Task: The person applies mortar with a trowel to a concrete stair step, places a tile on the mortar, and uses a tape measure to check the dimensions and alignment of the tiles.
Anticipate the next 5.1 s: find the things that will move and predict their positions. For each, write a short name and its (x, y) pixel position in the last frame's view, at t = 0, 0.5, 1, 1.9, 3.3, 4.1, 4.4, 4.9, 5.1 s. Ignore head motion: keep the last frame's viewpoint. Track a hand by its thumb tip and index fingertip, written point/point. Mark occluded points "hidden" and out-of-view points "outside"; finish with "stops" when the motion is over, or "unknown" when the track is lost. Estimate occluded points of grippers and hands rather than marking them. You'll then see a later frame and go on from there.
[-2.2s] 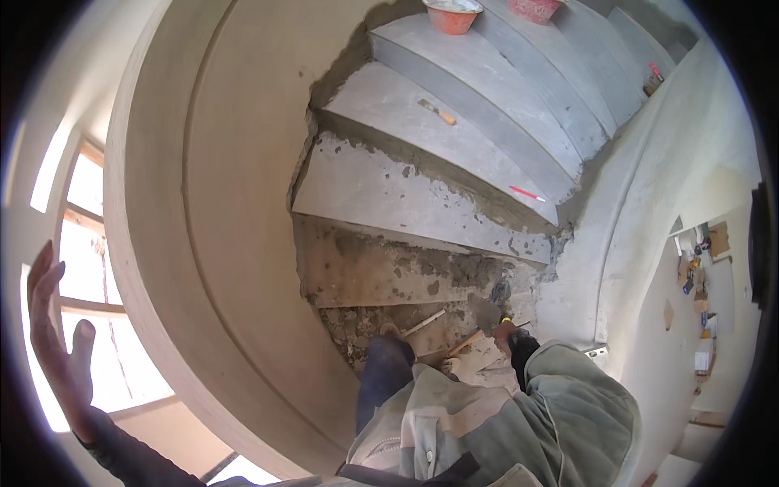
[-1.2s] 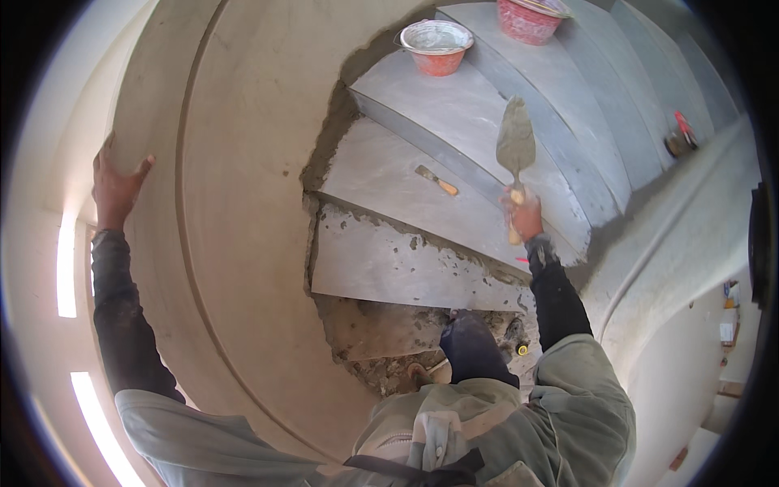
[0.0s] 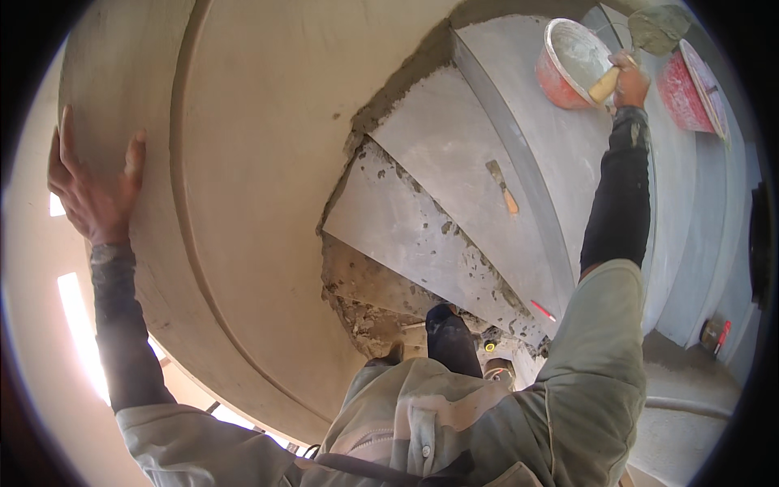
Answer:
wooden-handled mortar trowel: (651, 34) (652, 264) (506, 366) (397, 353) (401, 338) (415, 234) (394, 330) (385, 327) (410, 211)
small red bucket with white-crusted interior: (575, 66) (519, 293) (469, 367) (376, 352) (363, 342) (356, 335) (364, 339) (362, 349) (358, 345)
left hand: (135, 124)/(75, 101) (127, 124)/(75, 105) (354, 308)/(352, 286) (317, 379)/(347, 365) (335, 371)/(343, 354) (328, 367)/(339, 352) (339, 368)/(349, 360) (330, 375)/(341, 360) (333, 375)/(337, 360)
right hand: (616, 59)/(614, 53) (595, 319)/(600, 301) (456, 410)/(456, 403) (413, 388)/(422, 375) (418, 350)/(427, 347) (425, 259)/(432, 264) (415, 336)/(419, 332) (405, 321)/(409, 318) (424, 245)/(430, 245)

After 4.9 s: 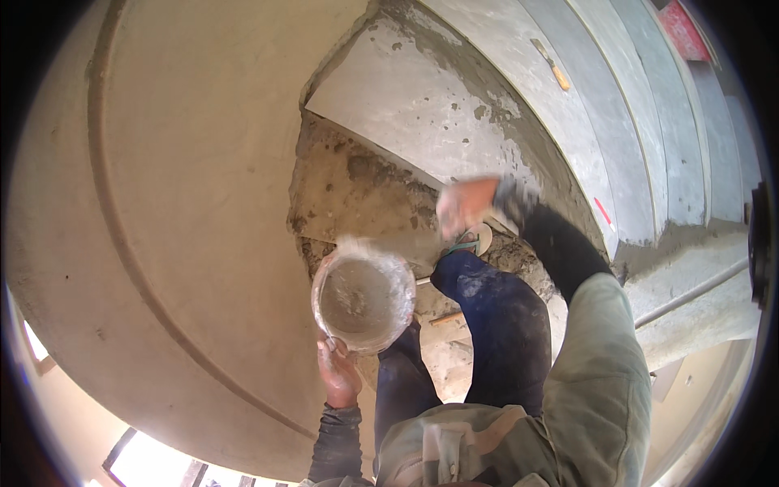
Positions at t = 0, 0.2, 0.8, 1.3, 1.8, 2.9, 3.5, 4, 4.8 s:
wooden-handled mortar trowel: (408, 247) (446, 73) (404, 271) (440, 181) (401, 285) (392, 325) (437, 305) (423, 340) (476, 335)
small red bucket with white-crusted interior: (363, 297) (355, 293) (382, 288) (361, 283) (386, 291) (392, 317) (402, 295) (439, 333) (482, 357)
left hand: (315, 344)/(328, 319) (318, 345)/(321, 320) (347, 334)/(367, 335) (337, 333)/(339, 313) (340, 331)/(359, 334) (326, 339)/(341, 323) (352, 330)/(352, 303) (378, 347)/(394, 352) (454, 375)/(454, 383)
right hand: (448, 226)/(448, 227) (463, 120)/(466, 127) (435, 287)/(441, 280) (465, 203)/(476, 210) (434, 294)/(439, 290) (427, 331)/(427, 327) (452, 328)/(458, 327) (451, 355)/(450, 346) (493, 349)/(494, 345)

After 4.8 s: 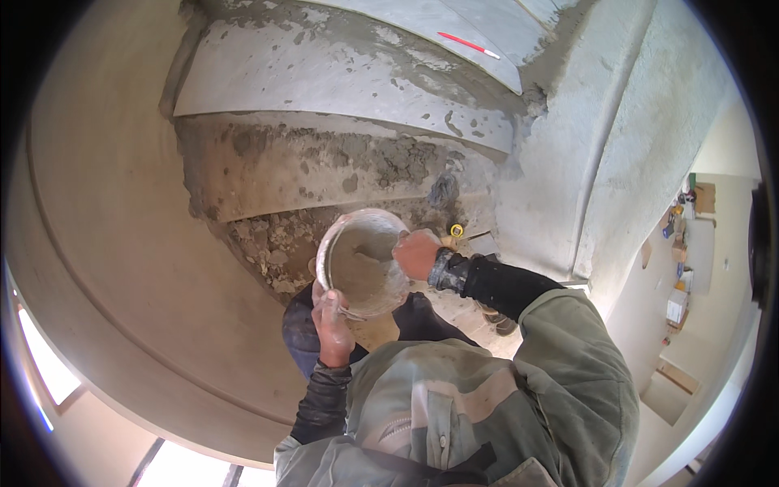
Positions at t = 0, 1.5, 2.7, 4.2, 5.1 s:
wooden-handled mortar trowel: (380, 248) (494, 158) (455, 255) (423, 288) (440, 117)
small red bucket with white-crusted interior: (364, 263) (389, 259) (395, 261) (424, 299) (325, 332)
left hand: (326, 292)/(340, 307) (349, 292)/(362, 303) (376, 292)/(383, 301) (386, 308)/(393, 323) (263, 386)/(288, 380)
right hand: (410, 260)/(414, 256) (488, 230)/(493, 232) (484, 266)/(492, 262) (461, 285)/(462, 279) (438, 134)/(436, 142)

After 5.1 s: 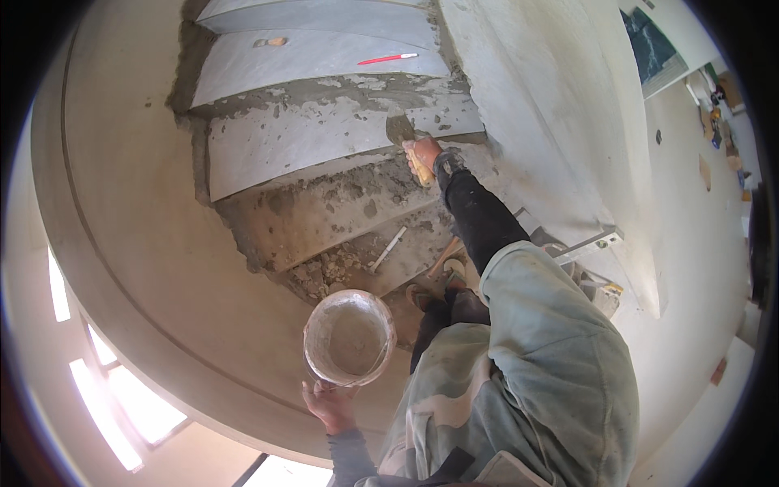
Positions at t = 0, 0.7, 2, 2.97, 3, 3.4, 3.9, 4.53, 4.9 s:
wooden-handled mortar trowel: (400, 130) (459, 132) (385, 244) (424, 136) (425, 143) (395, 269) (345, 183) (390, 288) (333, 147)
small red bucket with white-crusted interior: (349, 337) (357, 336) (349, 333) (358, 302) (357, 306) (367, 303) (346, 301) (352, 305) (321, 308)
left hand: (302, 384)/(324, 379) (316, 388)/(335, 379) (330, 374)/(339, 363) (327, 340)/(342, 341) (327, 343)/(341, 344) (348, 335)/(358, 336) (322, 347)/(336, 346) (336, 335)/(349, 336) (311, 337)/(323, 333)
right hand: (404, 146)/(407, 152) (465, 148)/(471, 151) (427, 242)/(422, 225) (441, 157)/(446, 158) (447, 162)/(452, 161) (423, 280)/(426, 271) (378, 180)/(383, 183) (414, 277)/(412, 267) (371, 157)/(377, 159)

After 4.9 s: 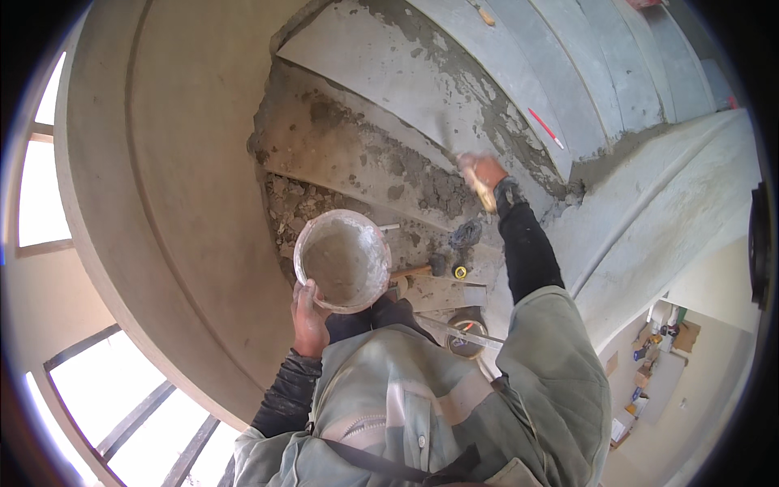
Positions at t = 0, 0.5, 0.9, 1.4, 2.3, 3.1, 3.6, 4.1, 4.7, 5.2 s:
wooden-handled mortar trowel: (447, 136) (361, 243) (342, 252) (357, 223) (359, 137) (386, 168) (368, 271) (483, 212) (426, 293) (460, 280)
small red bucket with white-crusted interior: (342, 261) (236, 223) (218, 205) (210, 194) (210, 190) (321, 256) (439, 296) (474, 295) (542, 328) (540, 326)
left hand: (310, 282)/(322, 284) (314, 278)/(319, 286) (262, 270)/(270, 276) (265, 274)/(273, 282) (253, 271)/(263, 280) (263, 261)/(269, 274) (325, 267)/(327, 275) (341, 265)/(353, 267) (389, 279)/(388, 294) (412, 293)/(412, 303)
right hand: (469, 175)/(467, 178) (386, 263)/(388, 255) (380, 244)/(382, 242) (389, 229)/(397, 221) (394, 157)/(397, 156) (425, 216)/(425, 215) (392, 283)/(398, 277) (487, 244)/(486, 251) (456, 301)/(455, 298) (479, 297)/(484, 294)

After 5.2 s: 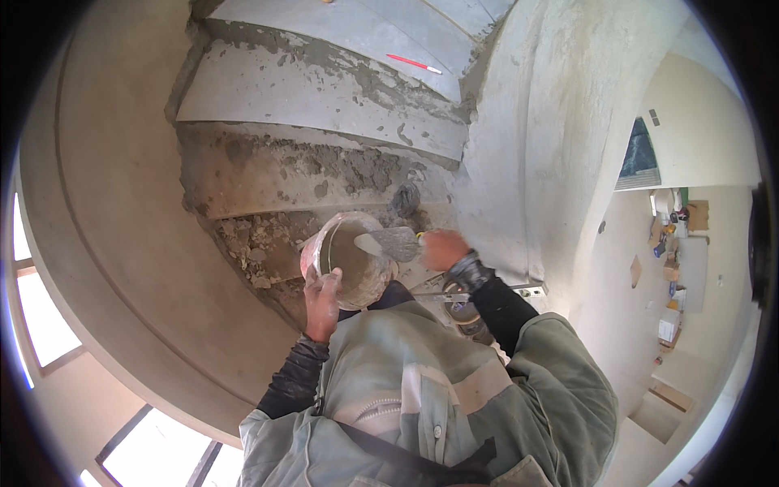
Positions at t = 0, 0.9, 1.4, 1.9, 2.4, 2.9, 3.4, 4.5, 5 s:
wooden-handled mortar trowel: (397, 243) (371, 226) (425, 288) (461, 400) (467, 427) (459, 347) (435, 212) (412, 149) (383, 170)
small red bucket with white-crusted interior: (349, 259) (400, 267) (440, 343) (469, 423) (452, 415) (485, 378) (485, 378) (485, 378) hidden
left hand: (333, 271)/(341, 281) (320, 272)/(330, 276) (325, 268)/(334, 279) (258, 287)/(254, 285) (285, 298)/(282, 295) (351, 347)/(349, 345) (368, 341)/(366, 334) (367, 326)/(366, 319) (373, 328)/(374, 321)
right hand: (423, 253)/(429, 248) (385, 277)/(385, 270) (391, 317)/(392, 310) (426, 391)/(431, 386) (442, 421)/(451, 421) (441, 370)/(443, 369) (415, 234)/(418, 228) (383, 158)/(390, 153) (369, 185)/(371, 182)

